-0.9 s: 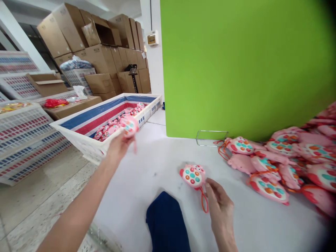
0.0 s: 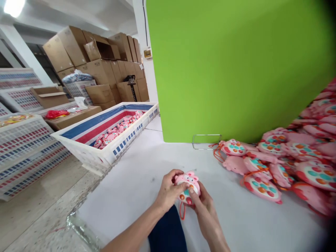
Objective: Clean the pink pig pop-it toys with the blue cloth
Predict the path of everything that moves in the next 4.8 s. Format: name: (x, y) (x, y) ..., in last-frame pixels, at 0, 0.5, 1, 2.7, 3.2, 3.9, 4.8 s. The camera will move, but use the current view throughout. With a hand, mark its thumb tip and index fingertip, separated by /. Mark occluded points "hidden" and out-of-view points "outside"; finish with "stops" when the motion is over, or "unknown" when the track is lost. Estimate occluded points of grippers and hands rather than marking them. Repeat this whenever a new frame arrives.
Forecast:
pink pig pop-it toy: (187, 188) (182, 187) (176, 189) hidden hidden hidden hidden
pink pig pop-it toy: (261, 187) (261, 187) (261, 187) (258, 188) (209, 183) (211, 219) (202, 199)
left hand: (189, 184)/(186, 175) (186, 197)/(177, 174) (180, 202)/(173, 176) (194, 217)/(199, 205) (189, 207)/(190, 195) (213, 212)/(208, 205) (198, 191)/(200, 187)
right hand: (191, 186)/(188, 178) (185, 187)/(184, 180) (183, 187)/(180, 179) (271, 192)/(279, 189) (226, 235)/(220, 218) (220, 221)/(220, 205) (203, 201)/(212, 186)

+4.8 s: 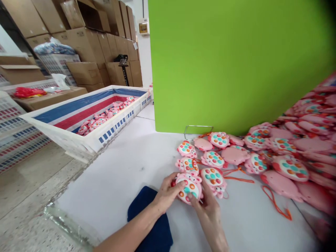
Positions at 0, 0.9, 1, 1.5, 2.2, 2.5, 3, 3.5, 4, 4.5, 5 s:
pink pig pop-it toy: (213, 179) (210, 178) (207, 183) (186, 183) (186, 183) (184, 183) (183, 185) (183, 184) (184, 185) (183, 184) (183, 188)
left hand: (186, 181)/(188, 176) (153, 149)/(154, 149) (176, 172)/(175, 171) (190, 195)/(186, 174) (187, 187)/(186, 177) (187, 192)/(184, 174) (180, 177)/(180, 181) (189, 197)/(183, 176) (187, 192)/(183, 177) (185, 187)/(182, 174) (187, 187)/(185, 184)
right hand: (190, 190)/(199, 175) (202, 180)/(213, 170) (201, 186)/(210, 170) (196, 182)/(195, 172) (188, 190)/(194, 174) (186, 190)/(193, 174) (186, 191)/(190, 176) (192, 186)/(191, 177) (205, 185)/(201, 178) (193, 186)/(192, 177) (185, 189)/(185, 184)

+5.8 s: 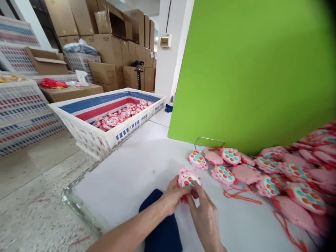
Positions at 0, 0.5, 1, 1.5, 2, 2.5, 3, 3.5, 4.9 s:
pink pig pop-it toy: (189, 181) (193, 197) (191, 193) (123, 106) hidden hidden hidden hidden hidden
pink pig pop-it toy: (197, 160) (197, 160) (197, 160) (197, 160) (202, 164) (204, 187) (198, 194) (195, 194) (249, 217)
left hand: (195, 187)/(191, 181) (199, 202)/(198, 186) (196, 209)/(189, 180) (138, 115)/(140, 120) (208, 159)/(206, 156) (207, 181)/(200, 180) (201, 191)/(196, 185) (199, 189)/(196, 184) (188, 188)/(188, 191)
right hand: (190, 193)/(191, 183) (202, 194)/(198, 187) (197, 194)/(198, 186) (192, 195)/(189, 189) (209, 193)/(204, 188) (208, 193)/(204, 185) (204, 194)/(202, 184) (200, 194)/(201, 184) (217, 205)/(241, 191)

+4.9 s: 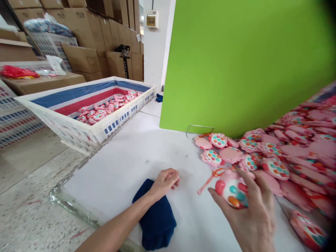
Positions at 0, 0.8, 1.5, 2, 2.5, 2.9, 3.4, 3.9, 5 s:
pink pig pop-it toy: (233, 190) (193, 195) (194, 199) (191, 195) (133, 115) hidden hidden hidden hidden
pink pig pop-it toy: (212, 157) (212, 157) (212, 157) (212, 157) (212, 157) (205, 162) (185, 182) (186, 173) (183, 176)
pink pig pop-it toy: (231, 155) (231, 155) (231, 155) (231, 155) (231, 155) (227, 157) (217, 173) stops
left hand: (180, 173)/(180, 176) (195, 191)/(195, 188) (198, 208)/(197, 191) (193, 191)/(191, 187) (130, 114)/(137, 116) (175, 161)/(174, 162) (188, 176)/(187, 173) (185, 178)/(178, 160) (185, 176)/(183, 167)
right hand: (206, 185)/(227, 169) (200, 210)/(204, 195) (201, 201)/(201, 193) (196, 199)/(197, 188) (212, 172)/(215, 171) (216, 168)/(213, 170) (218, 178)/(214, 180) (196, 178)/(195, 172) (190, 178)/(190, 169)

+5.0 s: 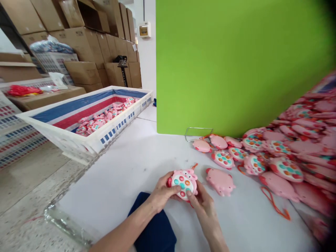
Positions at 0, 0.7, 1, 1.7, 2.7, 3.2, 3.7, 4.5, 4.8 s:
pink pig pop-it toy: (183, 184) (180, 188) (129, 130) hidden hidden hidden hidden hidden hidden
pink pig pop-it toy: (220, 181) (220, 181) (220, 181) (192, 201) (139, 203) (155, 233) (191, 213) (209, 225) (200, 223)
dark blue cloth: (153, 225) (153, 225) (153, 225) (153, 225) (185, 222) (174, 196) stops
left hand: (183, 186)/(182, 174) (179, 180)/(178, 179) (126, 130)/(131, 133) (189, 186)/(192, 184) (135, 178)/(148, 181) (149, 197)/(163, 201) (189, 193)/(203, 202) (191, 209)/(195, 207) (199, 219)/(197, 206)
right hand: (189, 187)/(190, 176) (191, 195)/(189, 187) (222, 192)/(229, 181) (186, 206)/(198, 186) (179, 206)/(179, 199) (172, 191)/(170, 184) unknown

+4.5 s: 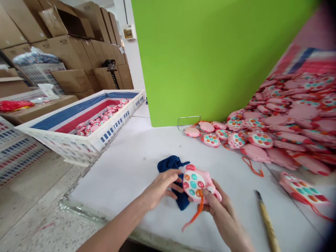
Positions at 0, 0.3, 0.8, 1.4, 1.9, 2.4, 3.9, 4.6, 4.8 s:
pink pig pop-it toy: (196, 184) (189, 184) (180, 182) (182, 192) (182, 194) (182, 197) (165, 199) (171, 199) (173, 203)
left hand: (181, 173)/(186, 175) (187, 178)/(187, 174) (176, 177)/(177, 174) (186, 201)/(181, 179) (180, 189)/(181, 182) (188, 212)/(182, 185) (167, 190)/(169, 185) (171, 203)/(169, 180) (173, 205)/(172, 182)
right hand: (199, 187)/(195, 182) (213, 182)/(203, 176) (220, 186)/(214, 186) (188, 186)/(186, 183) (183, 197)/(189, 182) (188, 192)/(186, 188) (180, 194)/(176, 187) (176, 200)/(181, 185) (184, 196)/(182, 186)

